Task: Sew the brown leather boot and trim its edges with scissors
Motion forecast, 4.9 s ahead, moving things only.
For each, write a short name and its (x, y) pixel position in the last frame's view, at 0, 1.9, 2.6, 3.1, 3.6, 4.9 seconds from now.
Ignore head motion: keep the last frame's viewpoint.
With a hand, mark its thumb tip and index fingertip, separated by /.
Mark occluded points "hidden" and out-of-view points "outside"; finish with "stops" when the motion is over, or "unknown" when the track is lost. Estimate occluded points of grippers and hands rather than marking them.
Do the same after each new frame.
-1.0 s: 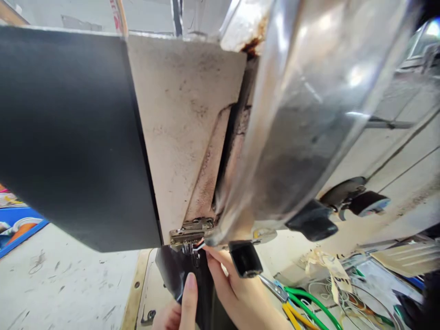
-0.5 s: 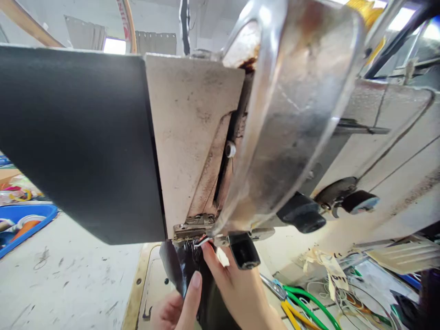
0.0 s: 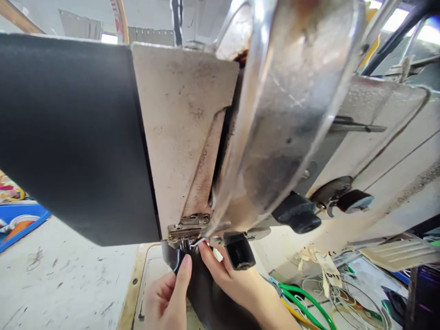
brown leather boot upper: (205, 293) (187, 292) outside outside outside hidden
green and yellow handled scissors: (299, 304) (299, 304) outside (285, 306) outside outside
right hand: (207, 250)/(205, 266) (208, 240)/(211, 256) outside outside/(298, 308) outside outside

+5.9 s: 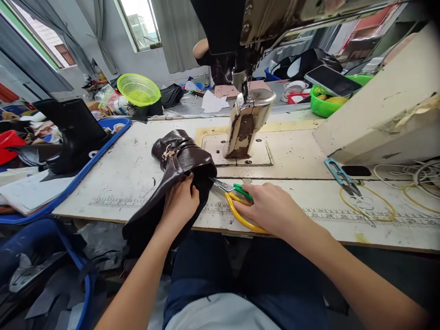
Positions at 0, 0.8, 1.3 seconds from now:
brown leather boot upper: (172, 179) (175, 179) (185, 186)
green and yellow handled scissors: (237, 197) (233, 210) (265, 249)
left hand: (192, 187)/(194, 176) (192, 189)/(197, 175) (204, 211)/(198, 205)
right hand: (237, 200)/(246, 203) (243, 213)/(244, 214) (254, 257)/(274, 270)

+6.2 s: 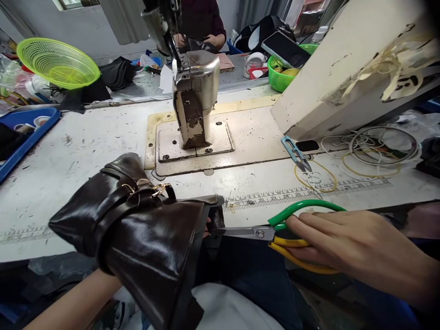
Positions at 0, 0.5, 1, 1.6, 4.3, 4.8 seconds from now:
brown leather boot upper: hidden hidden hidden (140, 191) (180, 191) (182, 202)
green and yellow handled scissors: hidden (266, 238) (248, 232) (236, 234) hidden (280, 165)

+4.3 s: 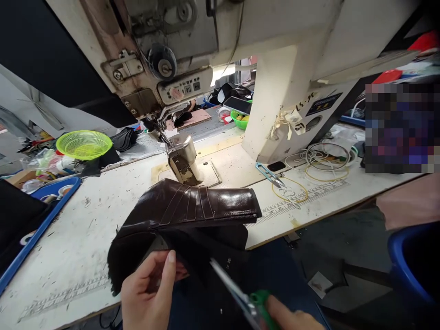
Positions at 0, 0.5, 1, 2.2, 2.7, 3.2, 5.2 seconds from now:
brown leather boot upper: (182, 225) (185, 233) (164, 297) (187, 283) (187, 281) (179, 283) (178, 266)
green and yellow handled scissors: hidden (242, 191) (193, 237) (250, 229) (246, 230) (243, 231) (220, 210)
left hand: (175, 253)/(175, 265) (179, 197)/(190, 185) (153, 259)/(150, 269) (192, 242)/(198, 248) (193, 240)/(198, 248) (193, 236)/(194, 244) (138, 213)/(118, 211)

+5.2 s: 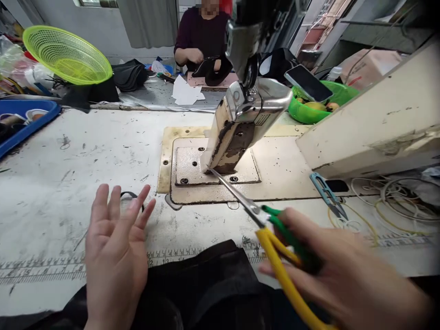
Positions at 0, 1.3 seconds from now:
brown leather boot upper: (189, 295) outside
green and yellow handled scissors: (268, 229) outside
thin dark trimmed leather strip: (131, 196) (100, 241)
left hand: (138, 199)/(104, 182) outside

